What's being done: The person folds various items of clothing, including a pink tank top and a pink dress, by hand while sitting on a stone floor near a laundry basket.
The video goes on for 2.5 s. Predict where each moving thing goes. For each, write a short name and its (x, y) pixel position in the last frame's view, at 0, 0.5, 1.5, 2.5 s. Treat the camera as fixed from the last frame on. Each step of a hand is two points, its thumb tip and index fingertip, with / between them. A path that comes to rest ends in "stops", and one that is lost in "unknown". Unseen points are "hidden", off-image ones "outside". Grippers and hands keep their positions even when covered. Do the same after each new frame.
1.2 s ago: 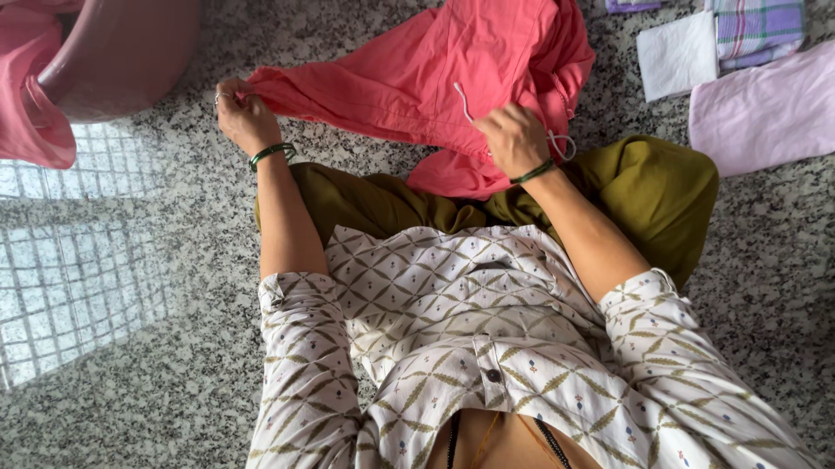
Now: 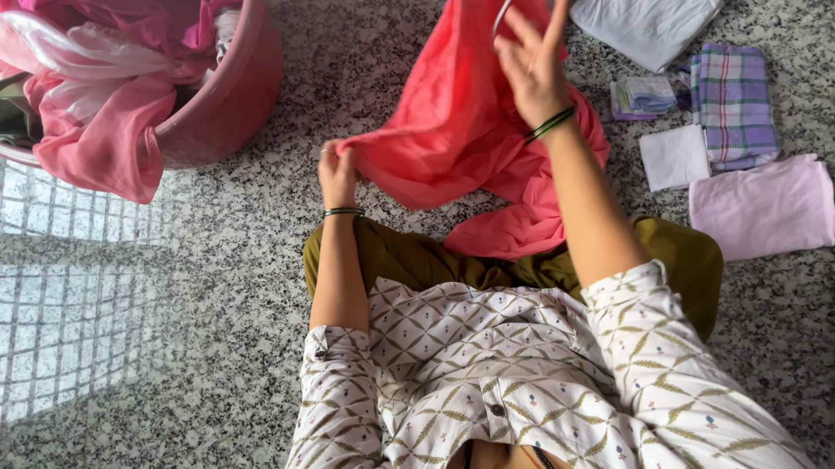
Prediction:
coral pink garment with drawstring: (476, 124) (464, 125) (491, 151) (487, 150)
left hand: (348, 147)/(350, 145) (291, 156)/(300, 148) (288, 153)/(283, 146) (370, 142)/(371, 144)
right hand: (510, 52)/(567, 3) (494, 249)/(482, 219) (571, 165)/(573, 149) (548, 186)/(541, 171)

